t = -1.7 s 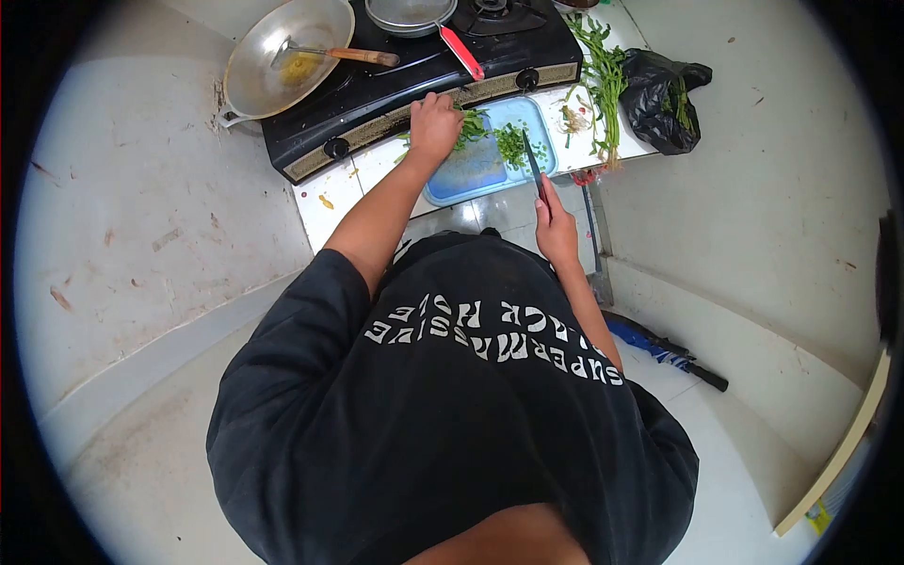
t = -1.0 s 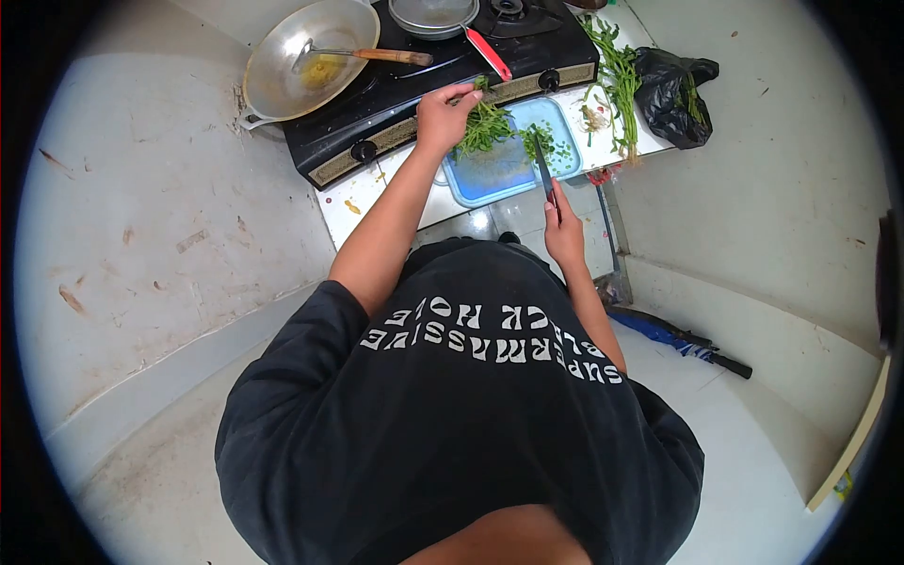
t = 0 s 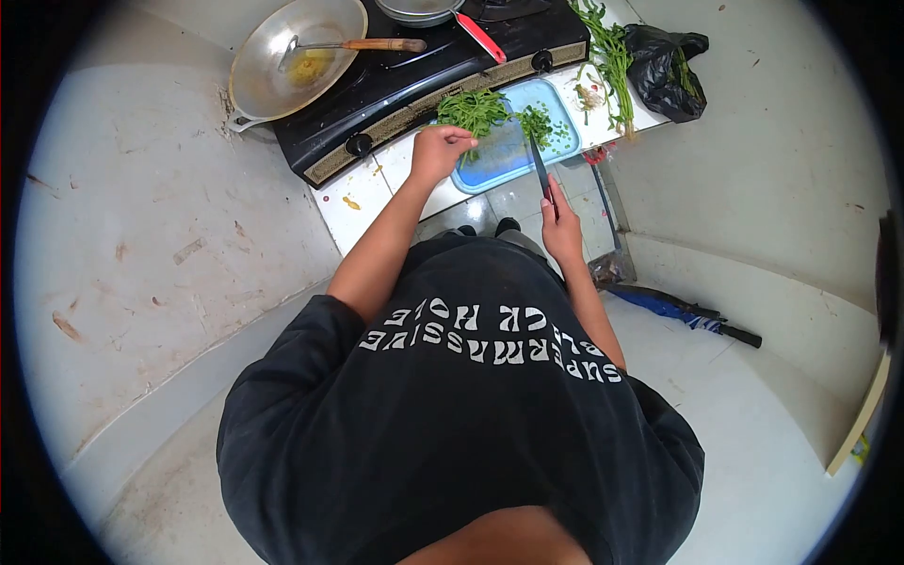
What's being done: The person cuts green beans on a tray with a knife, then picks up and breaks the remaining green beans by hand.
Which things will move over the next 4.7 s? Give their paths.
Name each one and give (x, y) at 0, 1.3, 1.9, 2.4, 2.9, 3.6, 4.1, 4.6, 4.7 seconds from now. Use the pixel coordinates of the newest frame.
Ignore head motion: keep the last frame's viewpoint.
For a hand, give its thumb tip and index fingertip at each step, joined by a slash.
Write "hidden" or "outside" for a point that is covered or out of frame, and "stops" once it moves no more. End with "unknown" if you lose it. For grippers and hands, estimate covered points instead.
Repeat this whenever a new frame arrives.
knife with dark red handle: (542, 174) (560, 186) stops
left hand: (476, 144)/(469, 137) (469, 152)/(481, 143) (465, 159)/(462, 152) (456, 161)/(453, 155) (467, 124)/(471, 132) (471, 131)/(472, 125) (451, 135)/(451, 134) (432, 123)/(432, 115) (455, 141)/(458, 136)
right hand: (545, 202)/(552, 175) (556, 210)/(566, 186) (556, 205)/(567, 183) stops

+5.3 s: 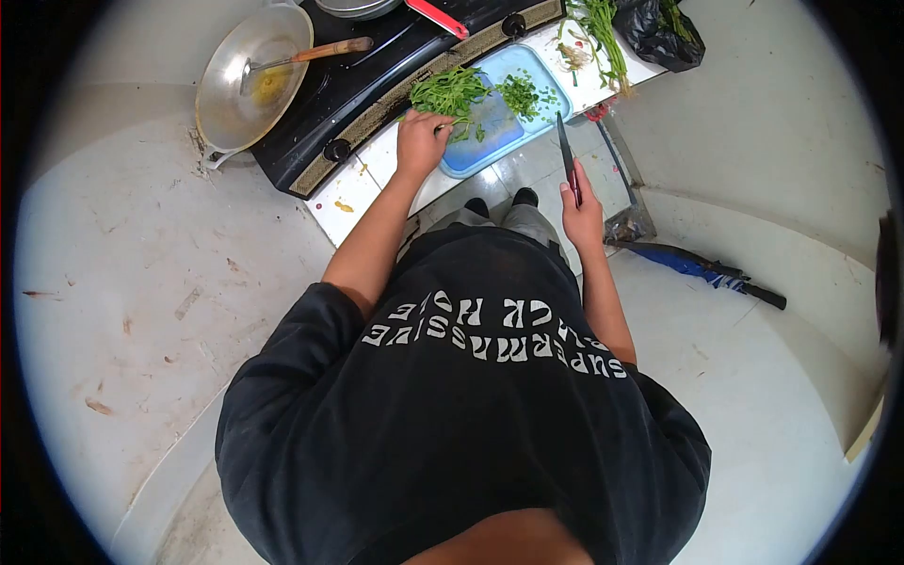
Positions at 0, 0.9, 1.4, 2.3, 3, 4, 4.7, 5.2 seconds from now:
knife with dark red handle: (569, 160) (518, 95) (519, 87) (554, 116) stops
bunch of uncut green bean stalks: (449, 95) (441, 98) (450, 93) (477, 94) (488, 94) (471, 91) (476, 86) (486, 86)
left hand: (451, 131)/(451, 123) (431, 138)/(430, 128) (440, 114)/(439, 100) (476, 113)/(467, 83) (493, 100)/(493, 71) (516, 94)/(511, 86) (495, 87)/(493, 79) (495, 91)/(491, 87)
right hand: (562, 184)/(576, 158) (531, 125)/(527, 102) (525, 96)/(525, 70) (526, 83)/(521, 83) (524, 79)/(519, 73) (523, 74)/(516, 73) (525, 83)/(518, 80) (527, 95)/(516, 92)

